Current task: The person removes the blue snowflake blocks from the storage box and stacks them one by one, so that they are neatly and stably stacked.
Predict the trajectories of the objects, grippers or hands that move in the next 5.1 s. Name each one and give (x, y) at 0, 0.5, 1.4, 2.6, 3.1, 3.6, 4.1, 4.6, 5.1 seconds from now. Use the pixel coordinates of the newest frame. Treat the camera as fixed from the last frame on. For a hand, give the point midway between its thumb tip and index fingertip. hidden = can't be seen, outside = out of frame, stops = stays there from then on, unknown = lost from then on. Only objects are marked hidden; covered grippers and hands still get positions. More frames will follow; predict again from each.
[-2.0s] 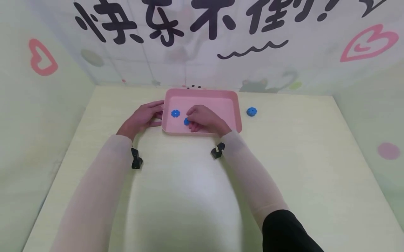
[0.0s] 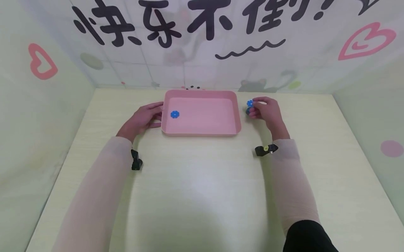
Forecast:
right hand: (254, 101) (256, 106) (257, 104) (211, 91) (191, 98) (181, 106) (176, 111) (175, 115) (179, 114)

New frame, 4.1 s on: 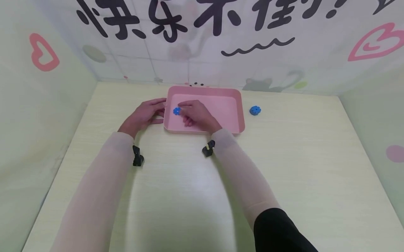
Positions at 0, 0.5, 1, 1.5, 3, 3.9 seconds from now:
blue snowflake block: (177, 111) (177, 112) (182, 110) (194, 102) (253, 101) (256, 108)
right hand: (179, 108) (178, 112) (182, 111) (195, 103) (256, 98) (261, 105)

